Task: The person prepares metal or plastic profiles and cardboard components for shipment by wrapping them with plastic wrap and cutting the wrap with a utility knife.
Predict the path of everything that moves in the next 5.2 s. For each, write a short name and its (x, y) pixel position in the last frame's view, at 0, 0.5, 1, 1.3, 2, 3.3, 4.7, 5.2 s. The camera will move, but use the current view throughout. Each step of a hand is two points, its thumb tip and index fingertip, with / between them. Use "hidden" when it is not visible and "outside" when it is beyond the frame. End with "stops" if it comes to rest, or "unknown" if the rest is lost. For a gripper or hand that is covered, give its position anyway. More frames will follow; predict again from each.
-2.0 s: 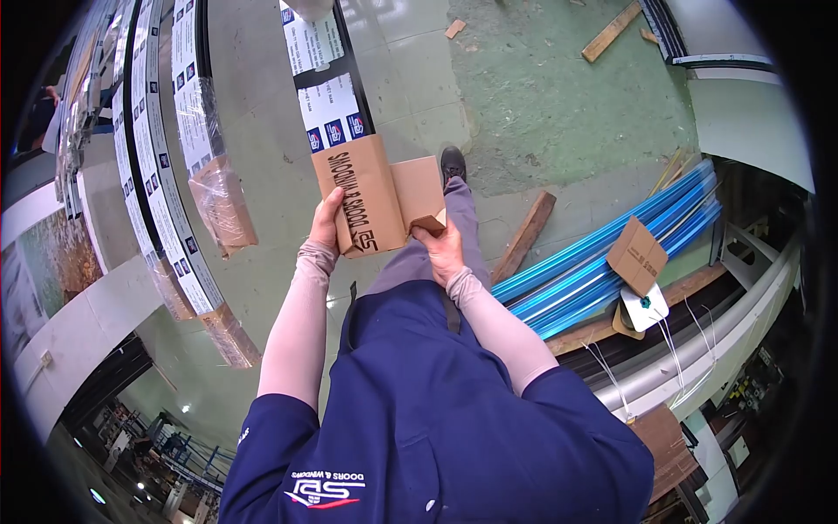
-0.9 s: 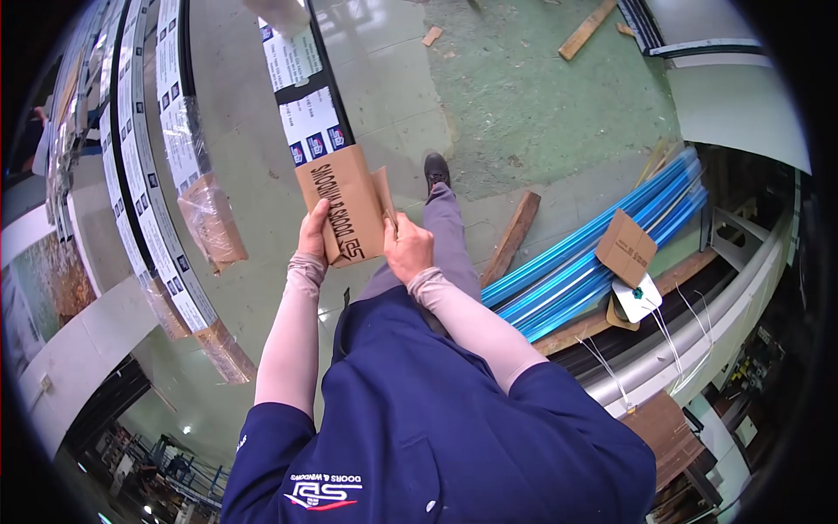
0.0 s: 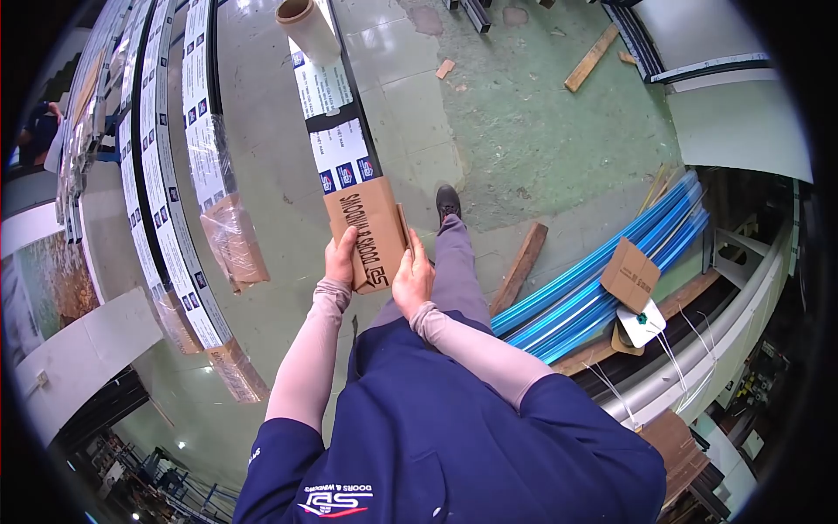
brown printed cardboard end cap: (368, 233) (368, 235) (367, 234) (368, 230) (365, 221) (343, 231) (361, 214) (358, 212)
roll of clear plastic wrap: (309, 30) (309, 30) (309, 30) (309, 30) (309, 30) (381, 212) (412, 208) (385, 218)
left hand: (350, 227)/(359, 225) (351, 227)/(359, 225) (351, 228)/(356, 227) (360, 233)/(330, 226) (402, 235)/(335, 222) (382, 242)/(343, 217) (398, 241)/(361, 209) (400, 229)/(357, 204)
right hand: (409, 250)/(414, 227) (409, 247)/(403, 231) (391, 247)/(397, 241) (391, 245)/(405, 244) (410, 243)/(408, 220) (345, 193)/(348, 183) (404, 176)/(401, 191) (372, 191)/(358, 217)

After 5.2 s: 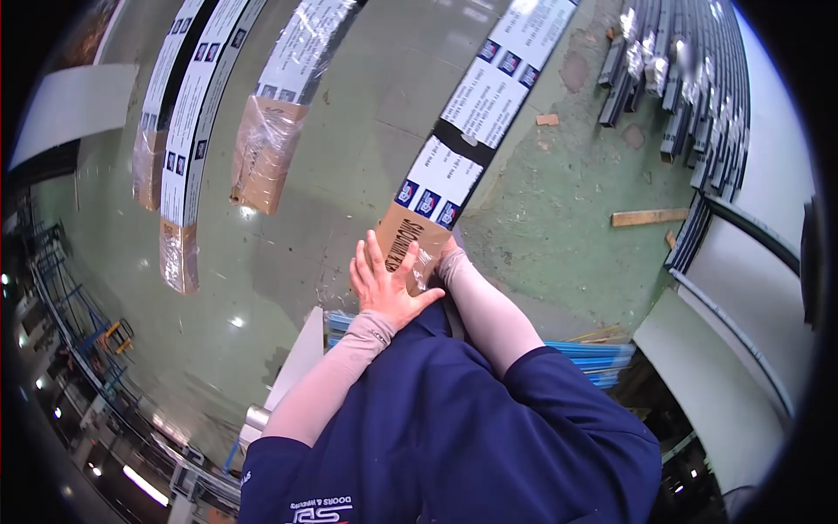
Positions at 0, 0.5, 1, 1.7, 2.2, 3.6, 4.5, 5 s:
brown printed cardboard end cap: (411, 244) (350, 250) (351, 258) (355, 279) (338, 313) (401, 314) (418, 284) (387, 281)
roll of clear plastic wrap: (418, 244) (390, 237) (360, 229) (344, 233) (374, 279) (454, 260) (394, 224) (365, 208)
left hand: (431, 286)/(418, 242) (419, 280)/(408, 246) (416, 279)/(403, 246) (420, 280)/(407, 250) (421, 279)/(406, 250) (402, 275)/(397, 250) (380, 276)/(366, 238) (379, 227)/(355, 201)
right hand: (425, 208)/(393, 215) (424, 165)/(403, 191) (462, 248)/(468, 243) (318, 255)/(335, 233) (403, 274)/(363, 262) (458, 257)/(471, 224) (436, 216)/(415, 215) (360, 265)/(358, 275)

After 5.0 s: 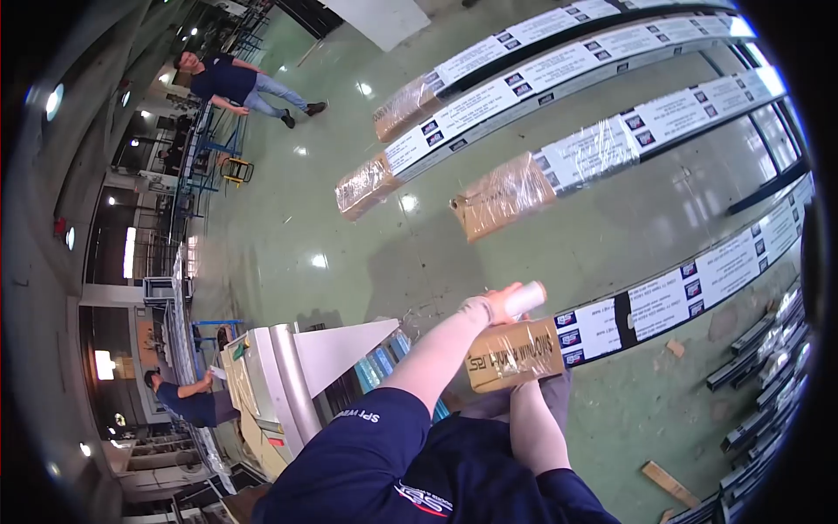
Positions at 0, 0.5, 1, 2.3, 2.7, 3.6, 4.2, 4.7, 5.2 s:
roll of clear plastic wrap: (522, 300) (512, 359) (527, 388) (489, 374) (530, 389) (537, 332) (540, 290) (545, 347) (569, 386)
left hand: (519, 321)/(519, 288) (489, 391)/(495, 335) (493, 402)/(507, 350) (467, 402)/(479, 344) (485, 388)/(495, 350) (538, 297)/(537, 319) (536, 311)/(530, 278) (552, 348)/(546, 315) (549, 380)/(560, 344)
right hand: (488, 333)/(479, 338) (496, 378)/(501, 353) (552, 385)/(544, 368) (488, 363)/(500, 349) (557, 384)/(547, 376) (558, 338)/(542, 321) (546, 342)/(534, 338) (567, 337)/(551, 328) (602, 376)/(586, 366)

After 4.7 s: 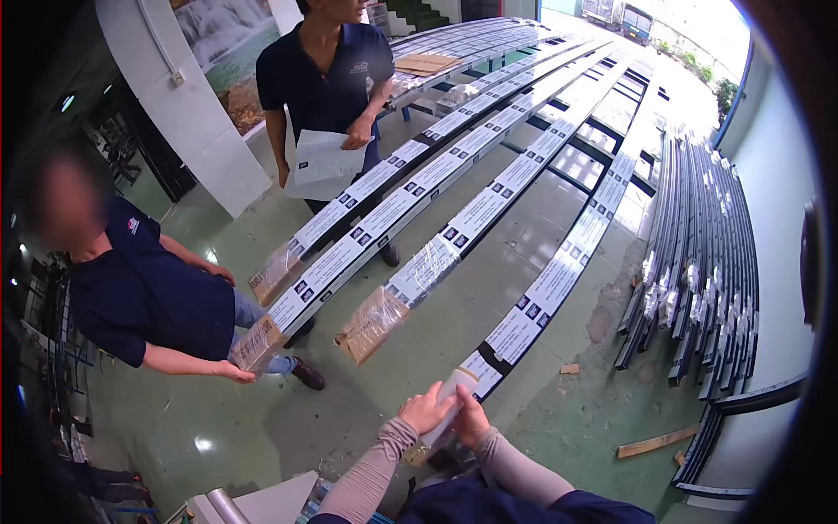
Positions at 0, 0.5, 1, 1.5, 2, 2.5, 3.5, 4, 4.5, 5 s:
roll of clear plastic wrap: (449, 402) (488, 428) (463, 392) (436, 350) (494, 415) (495, 412) (498, 406) (468, 384) (443, 364) (441, 361)
left hand: (453, 397)/(438, 385) (468, 427)/(459, 399) (444, 374)/(447, 388) (440, 369)/(421, 351) (469, 417)/(455, 393) (457, 369)/(457, 374) (460, 438)/(440, 394) (438, 373)/(433, 370) (450, 361)/(441, 349) (441, 358)/(437, 356)
right hand: (459, 387)/(446, 392) (506, 405)/(492, 410) (469, 388)/(456, 387) (473, 409)/(467, 414) (500, 394)/(495, 402) (479, 377)/(458, 375) (503, 388)/(496, 389) (478, 383)/(458, 379) (481, 414)/(481, 417) (482, 430)/(482, 430)

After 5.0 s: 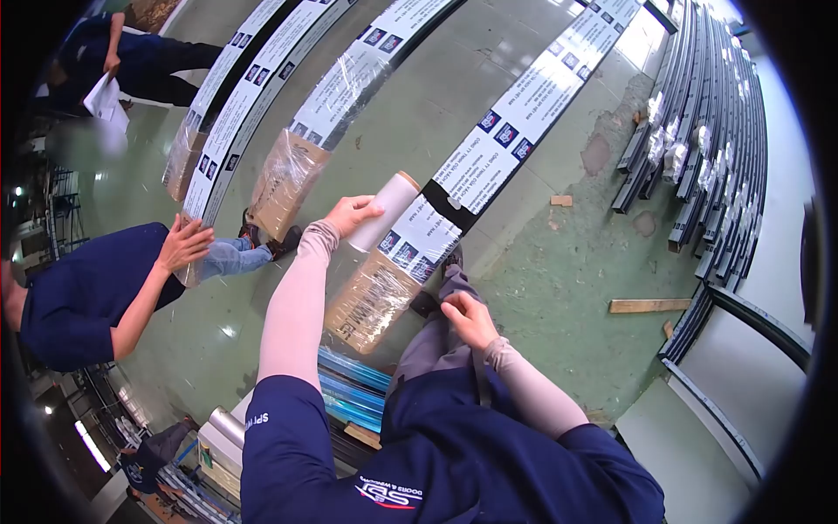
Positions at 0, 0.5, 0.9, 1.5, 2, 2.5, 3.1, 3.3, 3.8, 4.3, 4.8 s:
roll of clear plastic wrap: (384, 211) (390, 236) (453, 292) (459, 281) (705, 392) (510, 415) (305, 383) (278, 360) (226, 372) (264, 489) outside
left hand: (380, 209)/(378, 203) (383, 251)/(379, 215) (419, 317)/(398, 266) (465, 240)/(451, 194) (452, 257)/(460, 216) (418, 375)/(413, 358) (336, 396)/(324, 384) (312, 387)/(300, 376) (237, 426)/(237, 418) (267, 502)/(260, 478) outside
right hand: (445, 306)/(447, 303) (385, 232)/(382, 225) (444, 273)/(456, 265) (457, 261)/(473, 262) (720, 407)/(731, 382) (527, 418)/(536, 376) (285, 392)/(304, 354) (252, 365)/(274, 320) (203, 362)/(207, 344) (245, 490)/(247, 476) (233, 491)/(219, 485)

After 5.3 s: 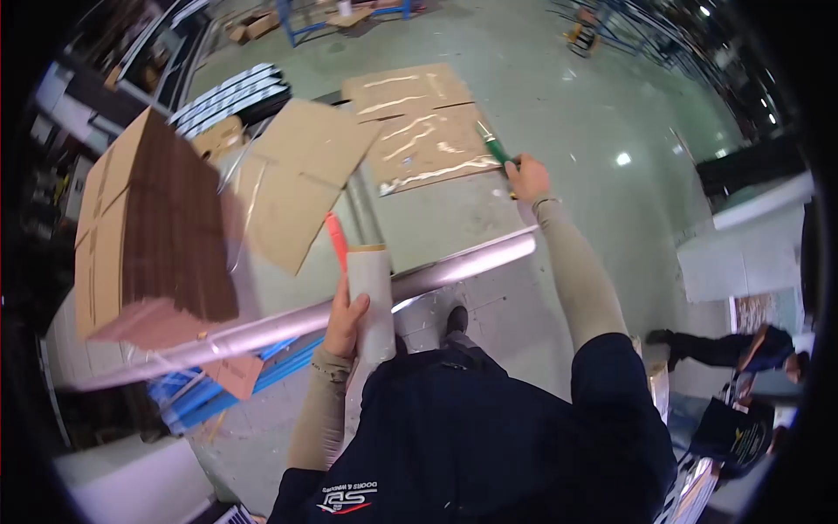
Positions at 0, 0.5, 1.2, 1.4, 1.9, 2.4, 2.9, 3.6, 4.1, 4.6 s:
roll of clear plastic wrap: (372, 303) (458, 235) (416, 211) (413, 207) (443, 204) (448, 239) (460, 225) stops
green utility knife: (495, 147) (553, 243) (542, 244) (540, 248) (543, 259) (543, 260) (515, 242) (508, 231) stops
left hand: (368, 297)/(366, 273) (461, 221)/(457, 216) (385, 200)/(414, 190) (372, 193)/(403, 182) (441, 210)/(432, 185) (439, 260)/(456, 241) (461, 246)/(456, 205) (471, 233)/(461, 205) (467, 233)/(460, 205) (456, 232)/(442, 209)
right hand: (507, 165)/(516, 168) (560, 249)/(548, 247) (553, 250)/(536, 254) (551, 254)/(534, 258) (552, 263)/(536, 266) (551, 266)/(540, 271) (521, 258)/(518, 239) (516, 248)/(513, 232) stops

